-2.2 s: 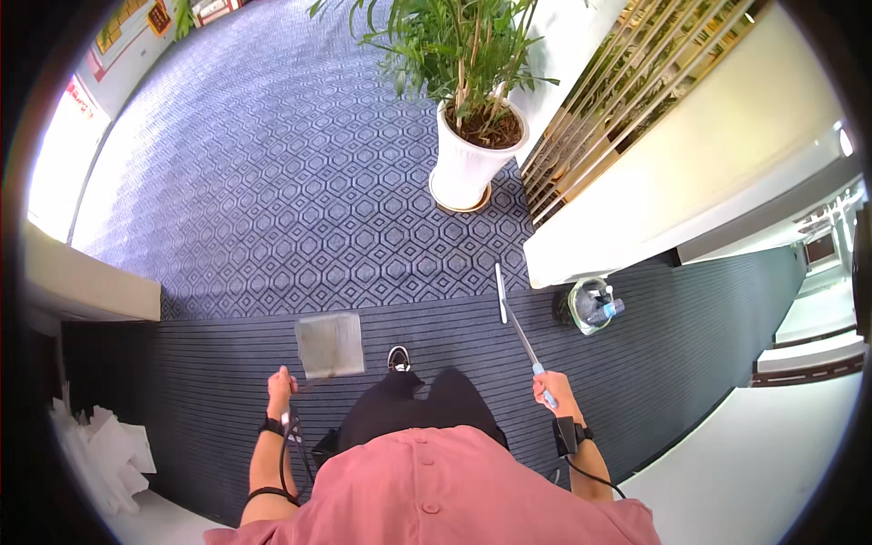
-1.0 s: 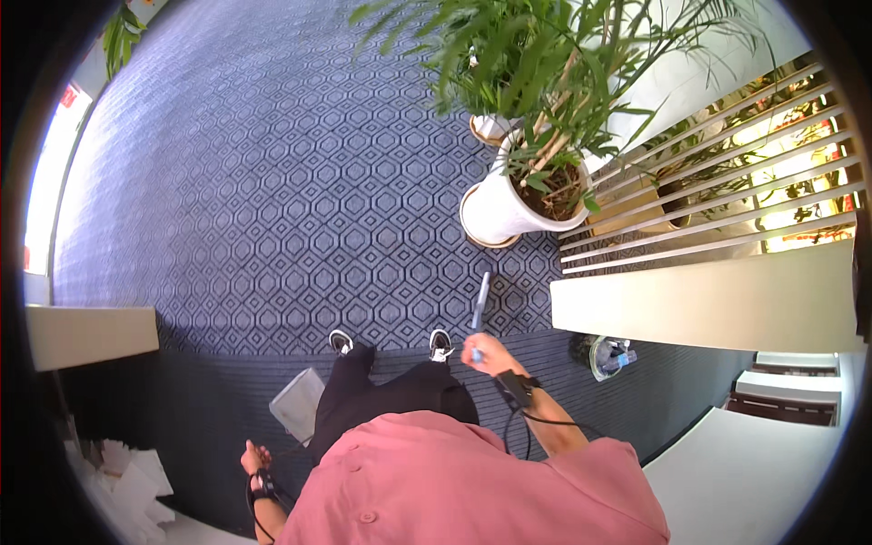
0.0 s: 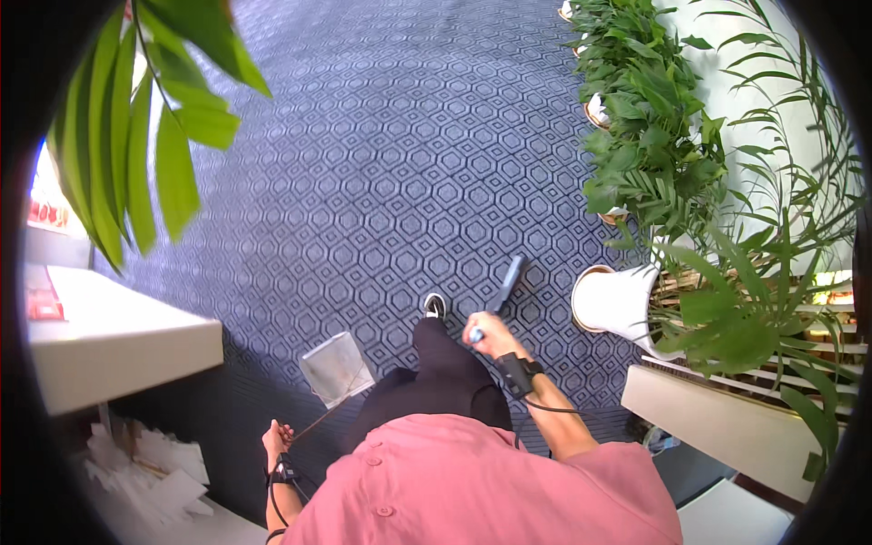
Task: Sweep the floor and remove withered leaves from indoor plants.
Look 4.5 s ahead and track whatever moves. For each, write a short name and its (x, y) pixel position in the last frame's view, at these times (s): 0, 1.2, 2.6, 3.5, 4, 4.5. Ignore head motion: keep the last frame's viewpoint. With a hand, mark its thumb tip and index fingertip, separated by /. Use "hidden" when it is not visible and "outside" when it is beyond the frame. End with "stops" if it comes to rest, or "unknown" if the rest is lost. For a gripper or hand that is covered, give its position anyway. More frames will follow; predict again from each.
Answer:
broom with light blue grip and head: (500, 296) (346, 93) (327, 66) (323, 80) stops
metal dustpan with long wire handle: (335, 369) (280, 204) (267, 190) (263, 202) (263, 204) (258, 197)
left hand: (269, 422)/(278, 433) (248, 239)/(247, 244) (256, 208)/(252, 216) (271, 202)/(257, 209) (283, 206)/(288, 207) (242, 237)/(234, 242)
right hand: (465, 326)/(465, 335) (380, 99)/(371, 101) (361, 53)/(362, 51) (351, 56)/(348, 65) stops

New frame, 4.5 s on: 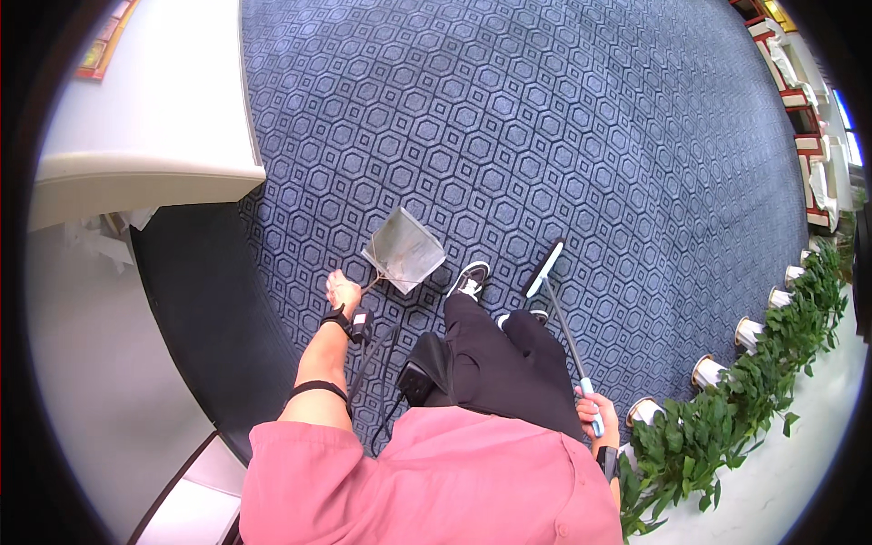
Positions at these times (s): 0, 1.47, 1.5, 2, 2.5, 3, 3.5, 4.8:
broom with light blue grip and head: (567, 332) (689, 386) (689, 384) (684, 374) (690, 329) (696, 335) (731, 342) (789, 290)
metal dustpan with long wire handle: (403, 251) (600, 213) (612, 215) (673, 258) (663, 266) (667, 269) (667, 258) (715, 167)
left hand: (347, 283)/(336, 269) (626, 215)/(613, 214) (645, 220)/(633, 215) (713, 268)/(709, 263) (708, 276)/(706, 277) (712, 279)/(709, 277) (715, 241)/(707, 236) (747, 129)/(747, 132)
right hand: (589, 395)/(581, 391) (663, 402)/(662, 405) (666, 400)/(664, 403) (666, 409)/(666, 404) (680, 362)/(677, 362) (692, 331)/(687, 334) (725, 378)/(721, 373) (784, 295)/(784, 298)

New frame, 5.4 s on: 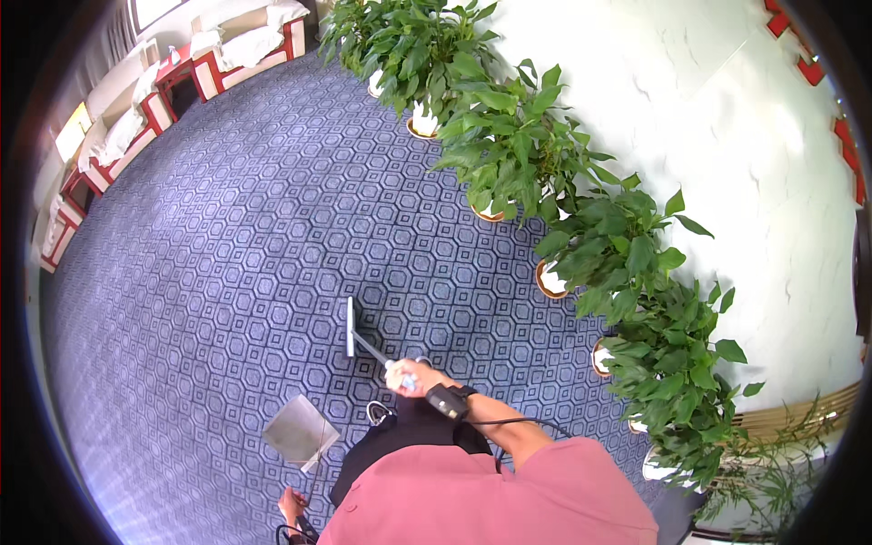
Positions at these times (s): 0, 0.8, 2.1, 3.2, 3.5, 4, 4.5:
broom with light blue grip and head: (372, 350) (453, 225) (421, 114) (433, 150) (436, 159) stops
metal dustpan with long wire handle: (301, 432) (297, 362) (351, 229) stops
left hand: (285, 486)/(293, 494) (243, 374)/(247, 383) (412, 141)/(417, 159) (410, 150)/(412, 161) (420, 143)/(422, 153) (422, 137)/(424, 149) (417, 144)/(419, 156)
right hand: (392, 367)/(399, 369) (426, 252)/(426, 255) (413, 125)/(412, 128) (528, 179)/(529, 182) (529, 172)/(533, 175) stops

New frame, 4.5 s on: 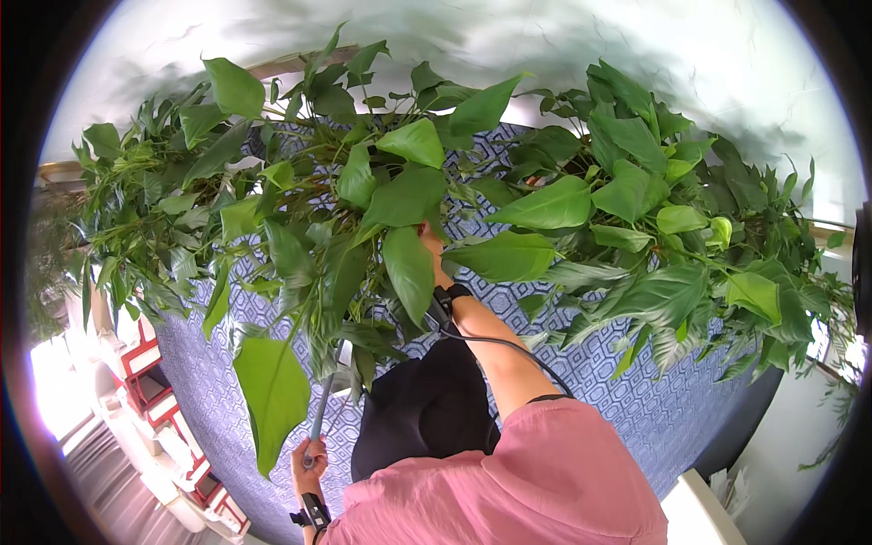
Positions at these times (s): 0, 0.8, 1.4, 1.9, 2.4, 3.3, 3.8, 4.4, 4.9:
broom with light blue grip and head: (323, 401) (328, 402) (327, 404) (323, 436) (329, 467) stops
left hand: (305, 439)/(320, 438) (314, 441)/(326, 440) (314, 441)/(326, 439) (315, 444)/(328, 441) (320, 445)/(331, 442) stops
right hand: (406, 223)/(417, 217) (410, 225)/(414, 227) (408, 216)/(406, 223) (406, 231)/(408, 236) (427, 240)/(428, 245) (438, 239)/(438, 243) (436, 238)/(436, 242) (431, 234)/(430, 238) (444, 241)/(443, 245)

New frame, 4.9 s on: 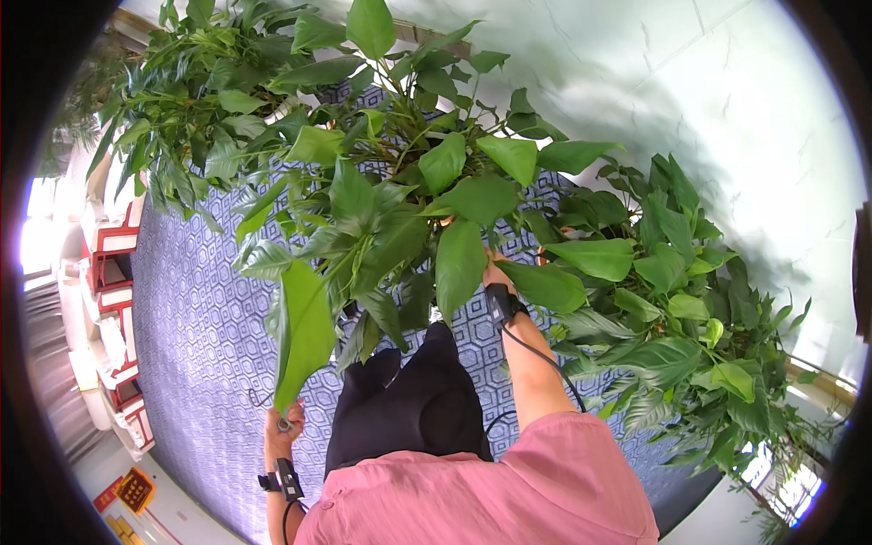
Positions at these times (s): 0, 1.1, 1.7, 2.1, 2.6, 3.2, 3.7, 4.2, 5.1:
broom with light blue grip and head: (285, 424) (251, 401) (245, 425) (245, 429) (248, 407) (254, 388) (264, 379) (246, 364) (262, 393)
left hand: (285, 399)/(297, 401) (277, 425)/(278, 416) (264, 453)/(265, 443) (264, 453)/(264, 443) (250, 442)/(251, 433) (270, 431)/(270, 427) (271, 437)/(273, 434) (270, 423)/(272, 419) (266, 403)/(264, 387)
right hand: (475, 253)/(473, 256) (259, 394)/(263, 395) (263, 368)/(266, 372) (262, 369)/(266, 373) (274, 399)/(282, 403) (272, 392)/(276, 396) (281, 376)/(284, 379) (256, 358)/(260, 364) (276, 433)/(283, 407)

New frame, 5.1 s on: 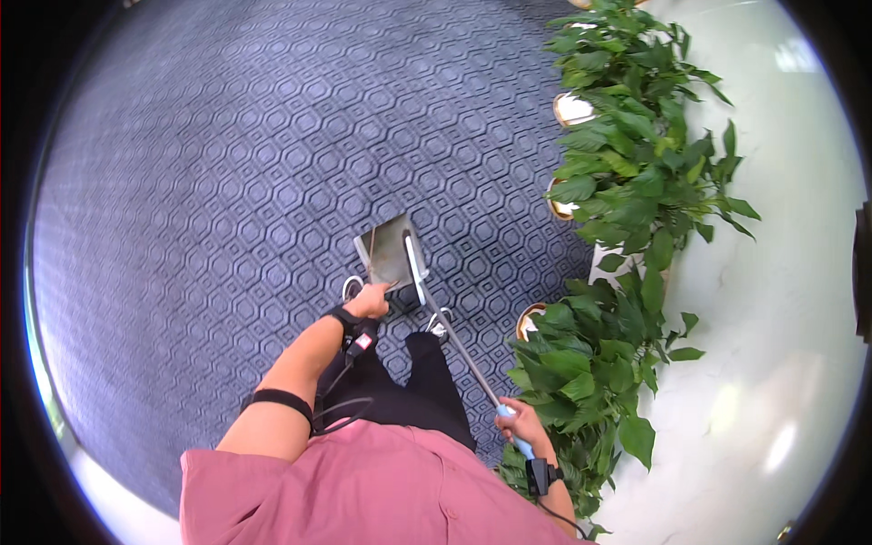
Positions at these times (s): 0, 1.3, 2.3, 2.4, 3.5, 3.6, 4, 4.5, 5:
broom with light blue grip and head: (459, 346) (489, 125) outside outside outside outside outside outside outside
metal dustpan with long wire handle: (390, 252) (246, 212) (318, 60) (324, 55) (388, 24) stops
left hand: (379, 305)/(386, 287) (191, 208)/(191, 212) (293, 29)/(290, 31) (303, 23)/(299, 25) outside outside outside outside outside
right hand: (499, 421)/(502, 401) (469, 133)/(472, 138) (490, 7)/(493, 10) (495, 2)/(500, 5) outside outside outside outside (621, 64)/(619, 64)

